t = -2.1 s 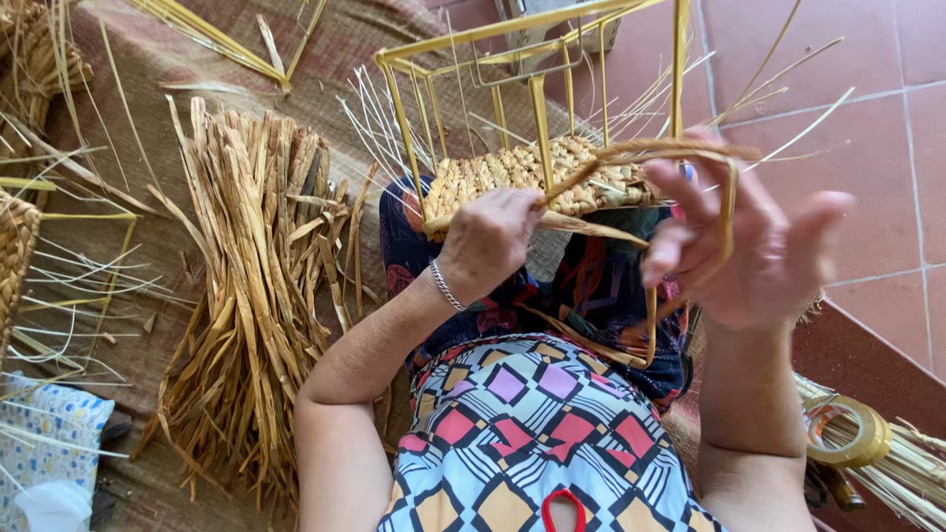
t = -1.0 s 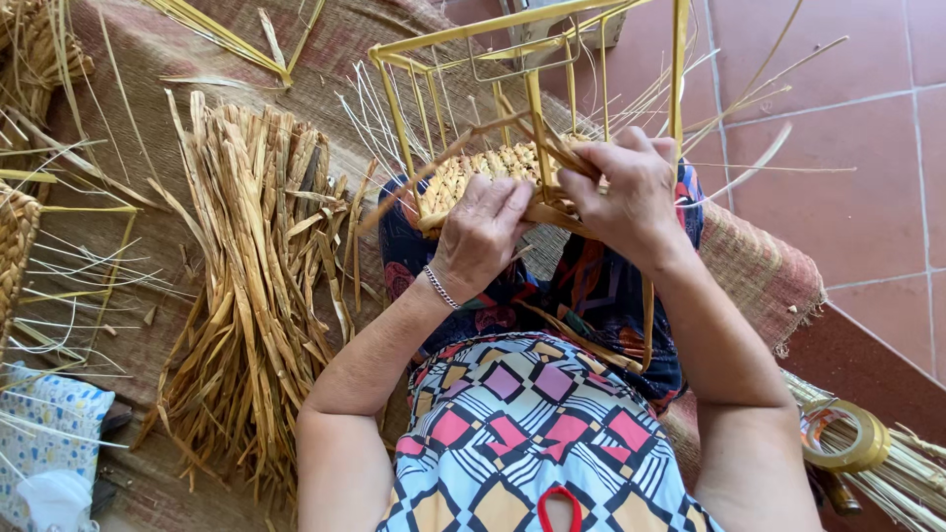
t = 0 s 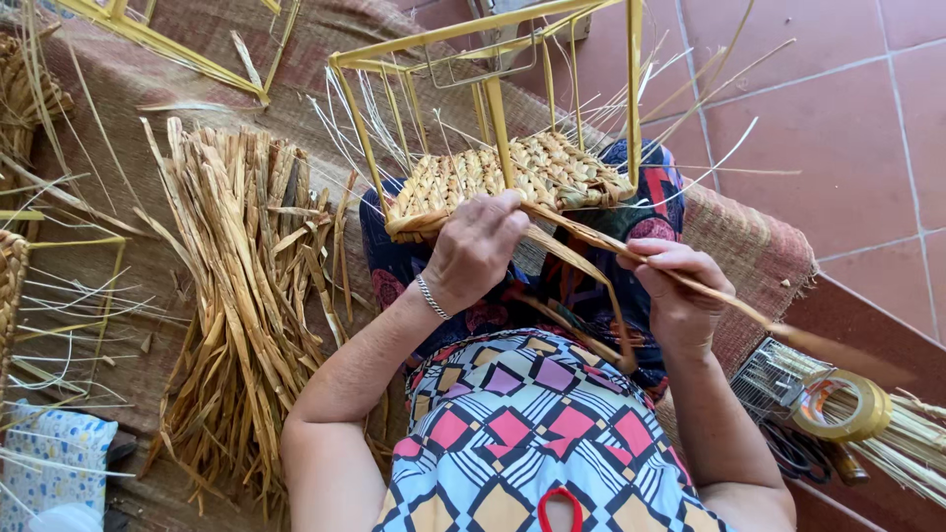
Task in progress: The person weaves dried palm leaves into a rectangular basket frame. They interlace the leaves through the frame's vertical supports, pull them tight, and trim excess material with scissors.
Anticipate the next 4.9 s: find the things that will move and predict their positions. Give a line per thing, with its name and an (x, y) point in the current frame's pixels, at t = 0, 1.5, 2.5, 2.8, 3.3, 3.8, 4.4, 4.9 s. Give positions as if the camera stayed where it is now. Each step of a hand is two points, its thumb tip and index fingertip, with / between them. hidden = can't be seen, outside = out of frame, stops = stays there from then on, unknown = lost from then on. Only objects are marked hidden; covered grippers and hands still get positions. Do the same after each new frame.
long dried leaf strand: (650, 263) (656, 295) (598, 299) (623, 295) (630, 260) (644, 259) (658, 263) (661, 258)
left hand: (523, 220)/(523, 215) (554, 217)/(552, 201) (543, 192)/(519, 123) (541, 198)/(509, 150) (542, 239)/(561, 214) (558, 238)/(571, 172) (551, 200)/(554, 169) (559, 205)/(557, 189)
right hand: (641, 267)/(651, 257) (546, 219)/(551, 188) (579, 237)/(596, 238) (551, 198)/(543, 172) (595, 191)/(600, 176) (597, 203)/(601, 193) (629, 224)/(620, 219) (603, 221)/(603, 210)

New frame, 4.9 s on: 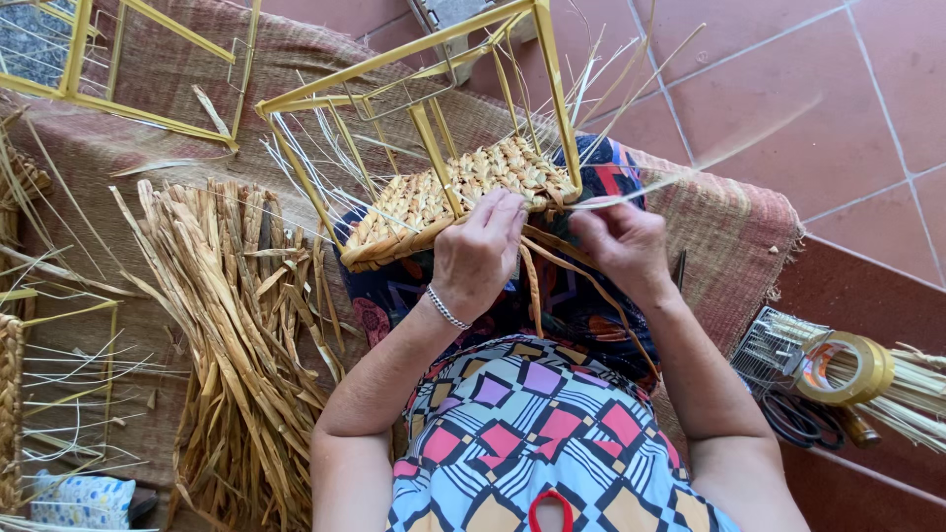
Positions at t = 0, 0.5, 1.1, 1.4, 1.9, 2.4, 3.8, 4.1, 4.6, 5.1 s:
yellow basket frame with woven base: (440, 157) (425, 155) (421, 156) (414, 140) (408, 139) stops
long dried leaf strand: (576, 263) (557, 236) stops
left hand: (524, 212)/(519, 197) (540, 205)/(547, 188) (532, 228)/(528, 178) (524, 188)/(530, 156) (521, 169)/(525, 157) (509, 173)/(519, 151) (517, 182)/(523, 163) (519, 183)/(523, 171) (520, 181)/(529, 165) (523, 185)/(517, 178)
right hand: (577, 217)/(576, 207) (562, 217)/(555, 213) (548, 217)/(545, 210) (559, 185)/(556, 182) (547, 189)/(546, 177) (533, 194)/(531, 191) (552, 198)/(558, 197) (550, 203)/(559, 199) (529, 221)/(531, 213) (546, 214)/(544, 201)

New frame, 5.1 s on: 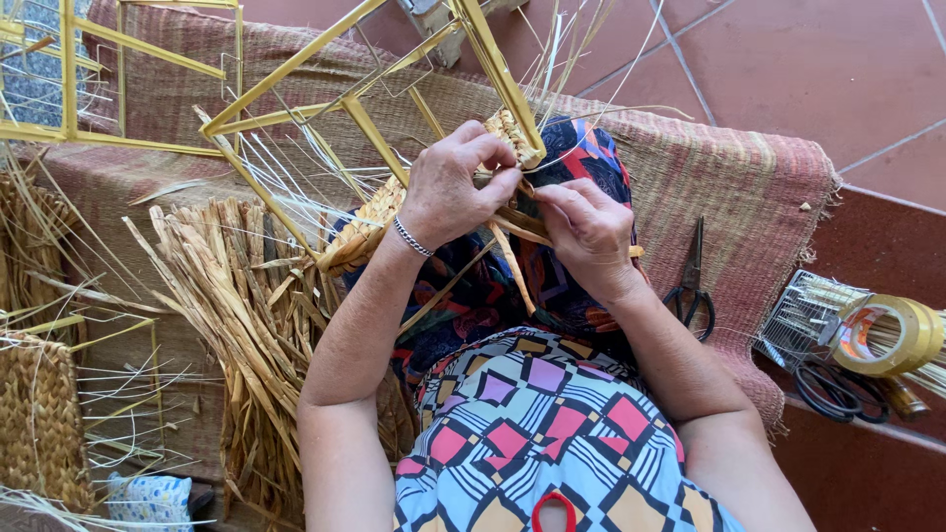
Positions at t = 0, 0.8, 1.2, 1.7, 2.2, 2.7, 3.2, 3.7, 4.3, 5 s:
left hand: (513, 174)/(507, 167) (513, 163)/(510, 163) (512, 161)/(512, 157) (512, 161)/(511, 158) (513, 161)/(513, 158) (507, 157)/(509, 156) (511, 167)/(508, 173) (515, 167)/(509, 170) (485, 112)/(486, 117) (515, 148)/(516, 142)
right hand: (542, 201)/(538, 188) (541, 199)/(547, 185) (539, 196)/(539, 181) (533, 195)/(529, 185) (531, 196)/(531, 193) (533, 196)/(533, 181) (533, 177)/(553, 163) (529, 177)/(557, 158) (545, 176)/(547, 139) (536, 191)/(552, 158)

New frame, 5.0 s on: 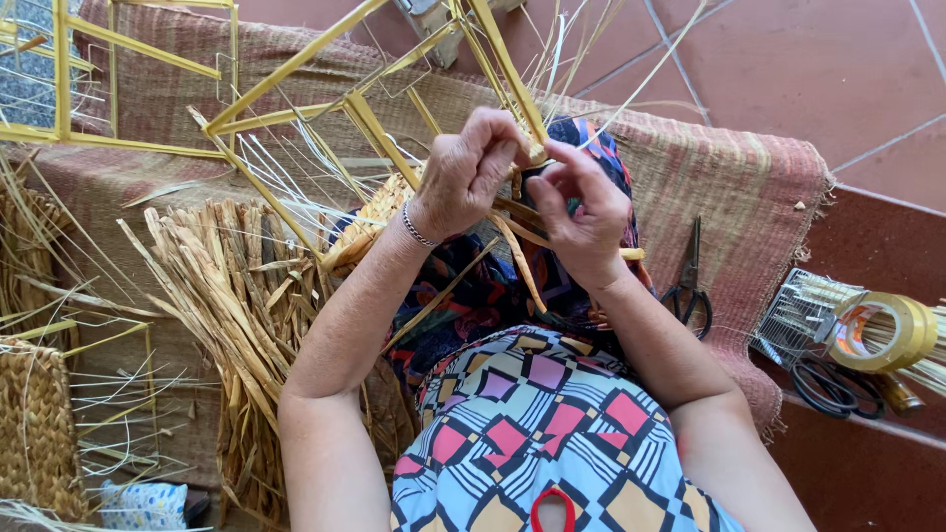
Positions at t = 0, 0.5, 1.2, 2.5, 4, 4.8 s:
left hand: (515, 142)/(516, 136) (544, 153)/(543, 139) (506, 143)/(492, 149) (522, 169)/(528, 159) (515, 165)/(515, 163) (518, 163)/(516, 160)
right hand: (537, 187)/(553, 153) (535, 202)/(536, 196) (535, 197)/(537, 192) (547, 183)/(533, 180) stops

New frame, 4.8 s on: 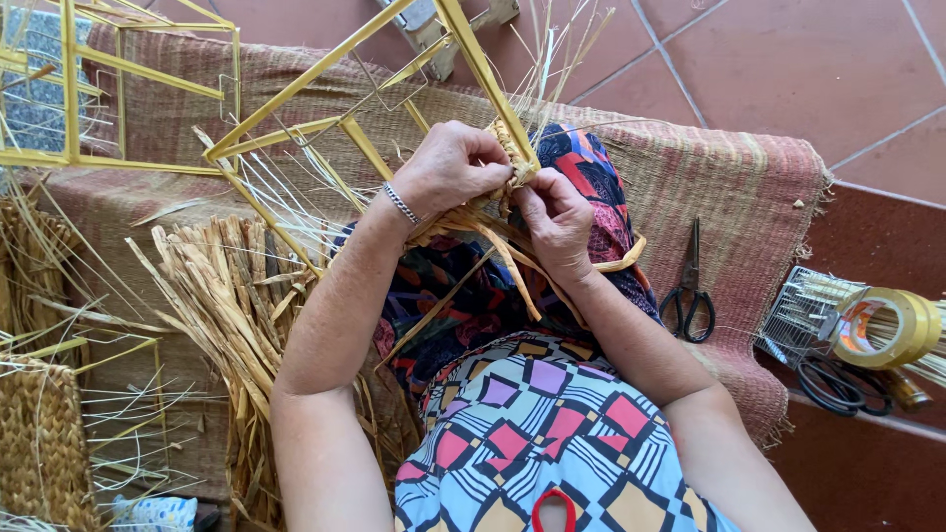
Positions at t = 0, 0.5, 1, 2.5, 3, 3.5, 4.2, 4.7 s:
long dried leaf strand: (517, 247) (517, 247) (517, 247) (517, 247) (517, 247) (517, 247) (517, 247) (492, 229)
left hand: (509, 171)/(507, 168) (513, 178)/(504, 181) (511, 175)/(511, 171) (499, 186)/(507, 186) (501, 179)/(500, 180) (491, 164)/(490, 162) (526, 192)/(523, 171) (518, 171)/(517, 166)
right hand: (520, 188)/(519, 183) (528, 190)/(526, 186) (540, 193)/(541, 187) (525, 188)/(529, 187) (516, 181)/(553, 181) (524, 187)/(542, 153) (517, 172)/(535, 153) (526, 225)/(519, 207)

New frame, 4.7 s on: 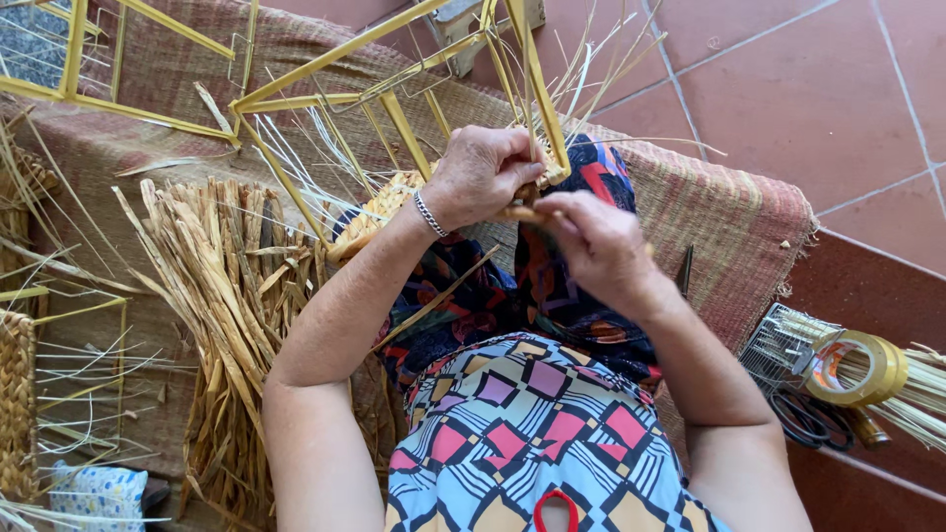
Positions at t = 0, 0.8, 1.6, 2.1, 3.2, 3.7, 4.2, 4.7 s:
yellow basket frame with woven base: (414, 140) (437, 150) (448, 154) (455, 158) (440, 170) (440, 170) (440, 170) (454, 173)
long dried leaf strand: (529, 216) (511, 194) (517, 210) (521, 222) (545, 209) (545, 209) (545, 209) (564, 226)
short dried leaf strip: (438, 299) (438, 299) (438, 299) hidden (458, 266) (448, 325) (550, 299) (706, 258)
left hand: (541, 166)/(540, 161) (416, 236)/(415, 231) (386, 237)/(353, 228) (499, 220)/(488, 212) (453, 305)/(444, 292) (451, 338)/(450, 330) (491, 428)/(507, 405) (497, 220)/(489, 198)
right hand: (545, 220)/(541, 202) (550, 181)/(566, 173) (577, 206)/(586, 193) (533, 217)/(543, 185) (596, 230)/(620, 208) (483, 344)/(462, 309) (526, 383)/(496, 347) (653, 258)/(670, 250)

